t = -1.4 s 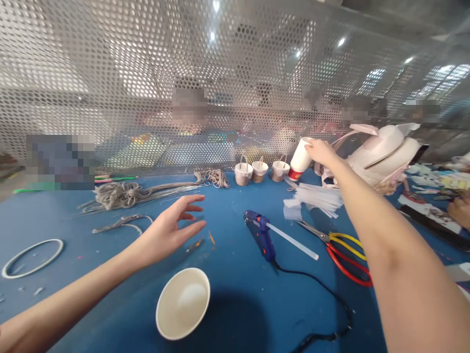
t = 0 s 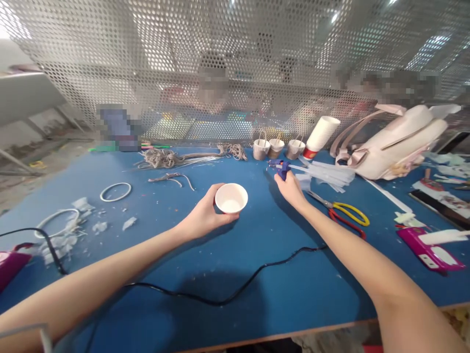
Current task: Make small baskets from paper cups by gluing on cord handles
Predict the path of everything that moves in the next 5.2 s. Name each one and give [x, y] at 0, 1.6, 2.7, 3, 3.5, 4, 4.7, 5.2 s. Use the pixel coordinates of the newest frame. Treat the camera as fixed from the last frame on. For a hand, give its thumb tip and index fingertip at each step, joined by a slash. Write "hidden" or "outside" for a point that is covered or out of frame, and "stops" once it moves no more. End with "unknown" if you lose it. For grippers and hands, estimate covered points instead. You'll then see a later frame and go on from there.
red and white paper cup: [231, 200] [242, 191] [230, 199] [226, 199] [231, 198] stops
scissors with red and yellow handles: [338, 210] [335, 210] [297, 219] [284, 222] [280, 226] stops
left hand: [237, 215]/[230, 189] [247, 204]/[239, 181] [234, 192]/[235, 180] [234, 186]/[233, 183] [238, 193]/[230, 183] [240, 201]/[228, 186] stops
right hand: [272, 178]/[275, 174] [347, 215]/[337, 212] unknown

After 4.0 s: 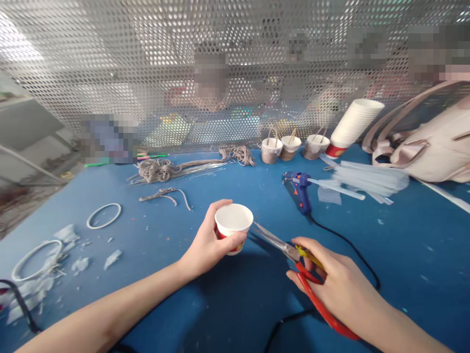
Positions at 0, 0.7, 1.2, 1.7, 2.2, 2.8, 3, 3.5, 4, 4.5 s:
red and white paper cup: [234, 227] [234, 230] [233, 228] [233, 229] [234, 239] [232, 243] [231, 243] [234, 239] [233, 236] [232, 235]
scissors with red and yellow handles: [303, 266] [305, 268] [304, 267] [303, 267] [305, 272] [317, 279] [317, 280] [312, 283] [308, 278] [307, 279]
left hand: [245, 232]/[230, 205] [246, 235]/[233, 207] [244, 235]/[230, 205] [245, 233]/[231, 204] [243, 222]/[237, 206] [238, 213]/[243, 210] [240, 213]/[242, 209] [240, 222]/[232, 200] [240, 230]/[227, 198] [242, 234]/[226, 197]
right hand: [291, 268]/[290, 245] [289, 272]/[293, 258] [292, 271]/[293, 257] [291, 272]/[293, 257] [292, 278]/[296, 269] [295, 286]/[298, 276] [295, 287]/[297, 275] [295, 287]/[299, 277] [295, 284]/[298, 271] [291, 284]/[297, 274]

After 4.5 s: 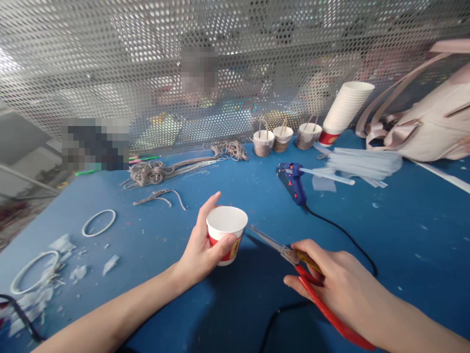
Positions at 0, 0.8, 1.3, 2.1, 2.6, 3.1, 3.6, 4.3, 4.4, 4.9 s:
red and white paper cup: [226, 232] [226, 229] [235, 230] [234, 221] [233, 220] [231, 219] [228, 219] [225, 219] [225, 219] [229, 220]
scissors with red and yellow handles: [303, 269] [304, 267] [306, 273] [297, 280] [291, 285] [292, 283] [294, 285] [291, 284] [291, 283] [302, 277]
left hand: [235, 231]/[218, 195] [235, 233]/[215, 194] [230, 226]/[227, 213] [238, 233]/[229, 237] [239, 231]/[231, 244] [237, 230]/[231, 245] [235, 231]/[235, 231] [235, 232]/[239, 236] [235, 231]/[238, 236] [234, 228]/[235, 237]
right hand: [288, 275]/[293, 264] [287, 275]/[296, 267] [300, 242]/[276, 277] [298, 250]/[270, 292] [291, 254]/[262, 295] [290, 249]/[262, 292] [293, 247]/[269, 298] [291, 247]/[266, 293] [290, 247]/[265, 292] [297, 240]/[288, 286]

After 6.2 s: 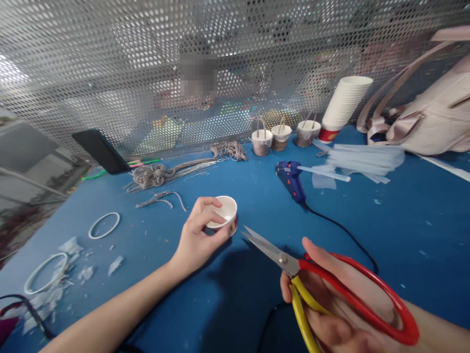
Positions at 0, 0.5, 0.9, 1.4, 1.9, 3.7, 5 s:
red and white paper cup: [222, 214] [225, 217] [225, 214] [232, 220] [236, 221] [234, 231] [234, 232]
scissors with red and yellow handles: [307, 277] [292, 271] [290, 267] [297, 275] [295, 279] hidden [293, 283]
left hand: [227, 223]/[226, 231] [229, 220]/[225, 212] [231, 218]/[220, 199] [239, 228]/[223, 203] [243, 232]/[226, 205] [243, 236]/[223, 208] [243, 238]/[224, 209]
right hand: [299, 240]/[287, 293] [291, 267]/[270, 280] [291, 281]/[264, 275] [305, 244]/[272, 288] [302, 250]/[274, 293] unknown

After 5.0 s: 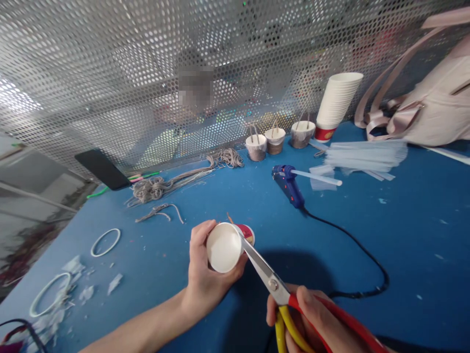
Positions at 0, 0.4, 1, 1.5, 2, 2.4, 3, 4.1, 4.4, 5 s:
red and white paper cup: [228, 245] [229, 245] [229, 246] [228, 244] [212, 240] [212, 241] [213, 241] [214, 242] [214, 245] [212, 248]
scissors with red and yellow handles: [289, 302] [287, 303] [289, 302] [290, 301] [294, 276] [291, 261] [288, 257] [288, 258] [284, 258] [284, 260]
left hand: [239, 250]/[215, 223] [239, 251]/[214, 224] [239, 251]/[214, 224] [238, 252]/[214, 223] [211, 223]/[213, 203] [210, 222]/[217, 207] [215, 224]/[221, 208] [218, 229]/[222, 206] [219, 231]/[224, 208] [218, 231]/[226, 213]
right hand: [294, 282]/[274, 326] [296, 284]/[265, 320] unknown

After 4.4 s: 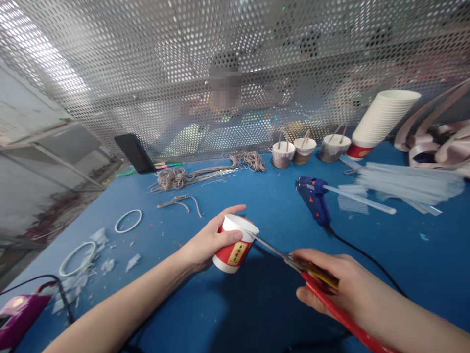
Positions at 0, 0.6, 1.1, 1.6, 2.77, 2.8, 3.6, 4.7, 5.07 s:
scissors with red and yellow handles: [307, 275] [307, 276] [306, 275] hidden [301, 276] [301, 276] [298, 275] [298, 273] [295, 272]
left hand: [245, 232]/[246, 209] [244, 232]/[247, 214] [244, 231]/[248, 216] [245, 234]/[249, 218] [246, 235]/[250, 222] [246, 235]/[250, 222] [248, 239]/[250, 221] [247, 237]/[251, 219] [251, 243]/[250, 221]
right hand: [296, 286]/[288, 274] [293, 289]/[293, 289] [292, 289]/[292, 288] unknown

